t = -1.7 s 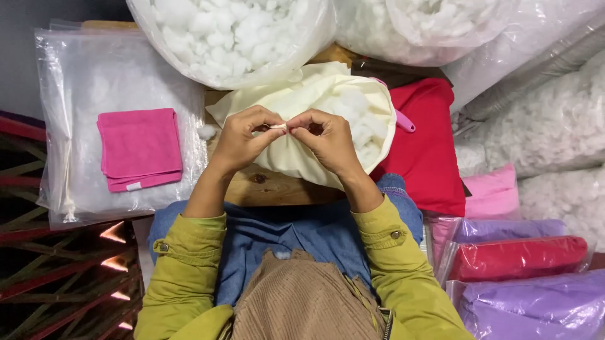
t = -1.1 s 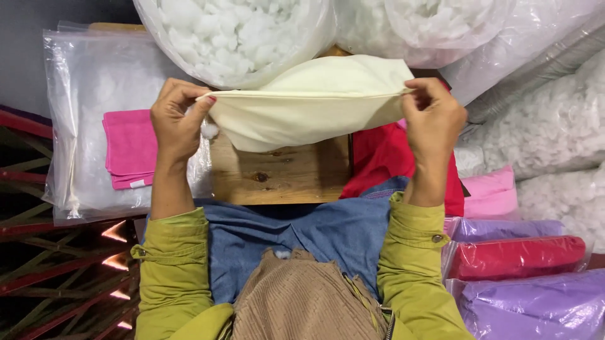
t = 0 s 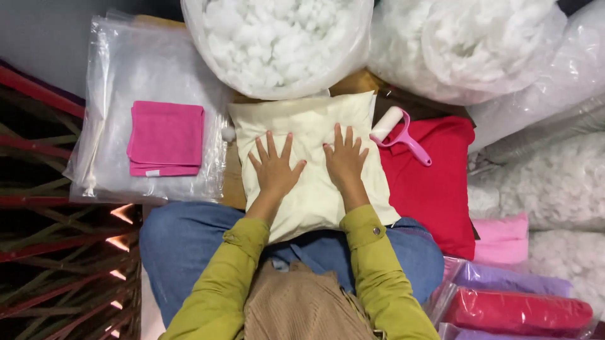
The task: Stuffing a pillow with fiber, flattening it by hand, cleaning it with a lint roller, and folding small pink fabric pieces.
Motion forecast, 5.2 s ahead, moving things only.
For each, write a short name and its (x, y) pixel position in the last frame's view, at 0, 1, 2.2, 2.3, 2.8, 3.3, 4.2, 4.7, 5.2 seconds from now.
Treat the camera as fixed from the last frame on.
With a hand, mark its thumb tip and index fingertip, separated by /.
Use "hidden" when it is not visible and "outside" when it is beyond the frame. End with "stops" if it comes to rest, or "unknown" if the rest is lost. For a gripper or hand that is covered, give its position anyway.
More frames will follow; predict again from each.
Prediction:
cream pillow: (310, 165) (292, 152) (319, 184) (308, 186) (313, 175) (309, 164) stops
left hand: (304, 161)/(289, 137) (296, 166)/(290, 150) (315, 167)/(292, 172) (277, 140)/(267, 143) (278, 217)/(280, 193) (297, 172)/(286, 152) (309, 134)/(303, 112) (308, 166)/(293, 142) (309, 193)/(301, 167)
right hand: (326, 147)/(338, 127) (309, 211)/(307, 186) (416, 183)/(399, 172) (401, 168)/(389, 160) (358, 233)/(351, 211) (319, 171)/(327, 154) (325, 128)/(334, 107) (317, 166)/(325, 144) (313, 180)/(320, 159)

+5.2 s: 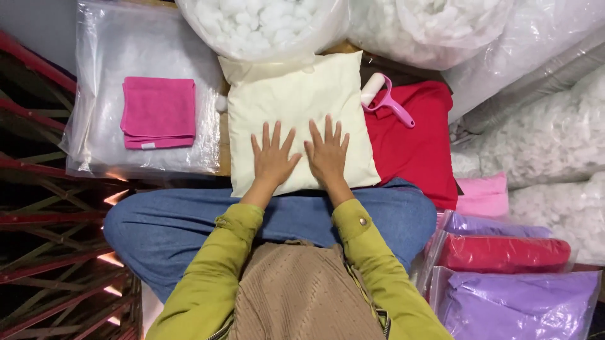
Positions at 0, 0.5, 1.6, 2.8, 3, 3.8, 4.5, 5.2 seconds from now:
cream pillow: (299, 125) (301, 127) (296, 115) (294, 126) (298, 127) (311, 152) (316, 154) (293, 147)
left hand: (301, 155)/(293, 131) (294, 126)/(285, 107) (302, 131)/(284, 109) (299, 109)/(281, 85) (296, 112)/(283, 88) (303, 138)/(277, 128) (258, 128)/(264, 123) (294, 170)/(285, 148)
right hand: (305, 141)/(310, 120) (306, 125)/(311, 105) (306, 117)/(313, 100) (310, 96)/(320, 77) (306, 101)/(314, 86) (363, 136)/(372, 111) (388, 143)/(388, 134) (306, 157)/(312, 135)

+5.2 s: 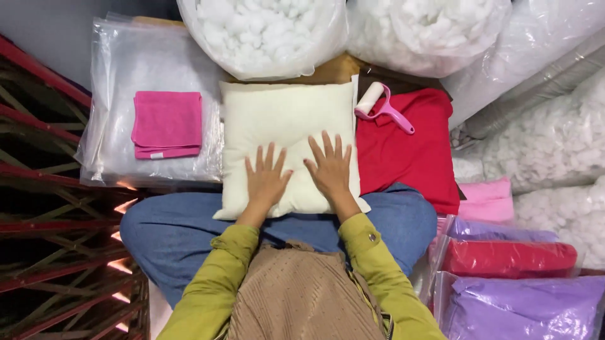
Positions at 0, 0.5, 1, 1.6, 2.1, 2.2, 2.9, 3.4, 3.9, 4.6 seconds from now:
cream pillow: (291, 149) (287, 147) (289, 130) (287, 133) (289, 138) (292, 137) (285, 128) (291, 130) (295, 139) (312, 93)
left hand: (292, 172)/(284, 151) (276, 142)/(264, 123) (285, 103)/(278, 85) (279, 148)/(264, 127) (288, 124)/(278, 101) (277, 125)/(264, 105) (301, 138)/(287, 117) (273, 167)/(268, 142) (311, 188)/(293, 162) (264, 87)/(267, 93)
right hand: (303, 159)/(309, 138) (303, 142)/(313, 122) (298, 96)/(304, 80) (309, 145)/(317, 124) (291, 125)/(298, 103) (304, 127)/(314, 106) (331, 119)/(337, 102) (320, 169)/(319, 141) (315, 179)/(303, 160) (349, 89)/(330, 81)

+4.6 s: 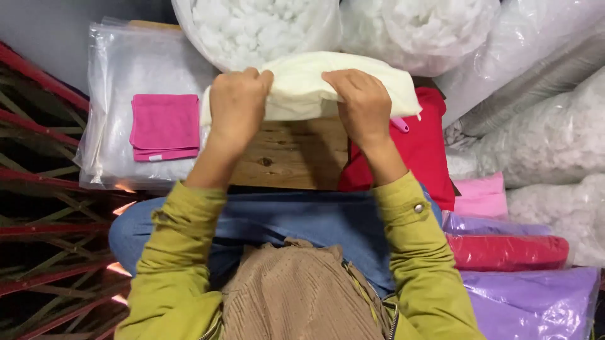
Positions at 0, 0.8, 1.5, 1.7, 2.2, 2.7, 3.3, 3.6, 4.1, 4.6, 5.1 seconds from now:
cream pillow: (304, 87) (317, 122) (288, 141) (286, 138) (288, 123) (289, 130) (285, 135) (285, 139) (288, 128) (287, 135) (307, 123)
left hand: (258, 82)/(261, 88) (259, 128)/(267, 134) (282, 147)/(273, 130) (286, 124)/(271, 105) (281, 102)/(272, 83) (287, 135)/(276, 117) (285, 149)/(273, 128) (280, 126)/(266, 112) (276, 109)/(266, 90) (305, 196)/(291, 155) (283, 115)/(288, 114)
right hand: (340, 83)/(321, 75) (356, 157)/(344, 148) (294, 146)/(298, 128) (290, 120)/(293, 104) (296, 89)/(301, 73) (299, 132)/(305, 114) (292, 139)/(300, 122) (296, 118)/(301, 107) (290, 106)/(300, 87) (310, 164)/(308, 164) (359, 125)/(352, 108)

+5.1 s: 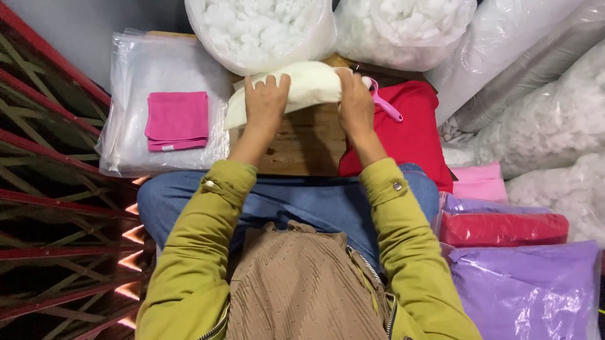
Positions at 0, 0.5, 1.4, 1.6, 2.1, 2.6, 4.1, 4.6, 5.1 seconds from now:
cream pillow: (298, 90) (298, 105) (279, 110) (286, 120) (285, 120) (284, 109) (285, 123) (288, 119) (283, 117)
pink lint roller: (379, 99) (379, 99) (379, 99) (379, 99) (379, 99) (361, 88) (332, 80) (348, 93) (311, 142)
left hand: (277, 85)/(281, 83) (252, 68)/(249, 70) (275, 114)/(261, 95) (277, 131)/(268, 118) (280, 104)/(267, 89) (277, 115)/(267, 102) (272, 97)/(266, 83) (271, 102)/(263, 93) (274, 128)/(267, 114)
right hand: (344, 88)/(336, 71) (364, 86)/(357, 74) (281, 120)/(281, 102) (293, 130)/(300, 116) (293, 104)/(297, 88) (370, 105)/(379, 100) (344, 85)/(344, 79) (360, 100)/(362, 94) (327, 145)/(325, 138)

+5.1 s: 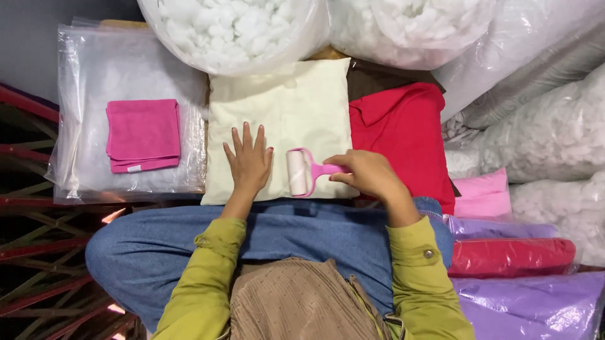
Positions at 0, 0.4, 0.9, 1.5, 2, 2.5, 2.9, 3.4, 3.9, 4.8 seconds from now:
pink lint roller: (314, 171) (311, 156) (324, 100) (326, 80) (320, 135) (370, 161) (363, 134) (319, 87) (327, 64) (359, 148)
left hand: (271, 147)/(261, 128) (274, 157)/(264, 136) (260, 113)/(246, 93) (266, 108)/(251, 88) (268, 144)/(257, 126) (254, 168)/(236, 151) (248, 158)/(228, 142) (253, 113)/(236, 94) (275, 95)/(261, 74) (241, 168)/(220, 149)
right hand: (333, 177)/(331, 164) (332, 163)/(329, 151) (347, 108)/(347, 95) (349, 96)/(351, 83) (341, 138)/(340, 127) (388, 162)/(388, 150) (383, 138)/(383, 126) (344, 103)/(344, 87) (349, 84)/(352, 71) (385, 155)/(384, 141)

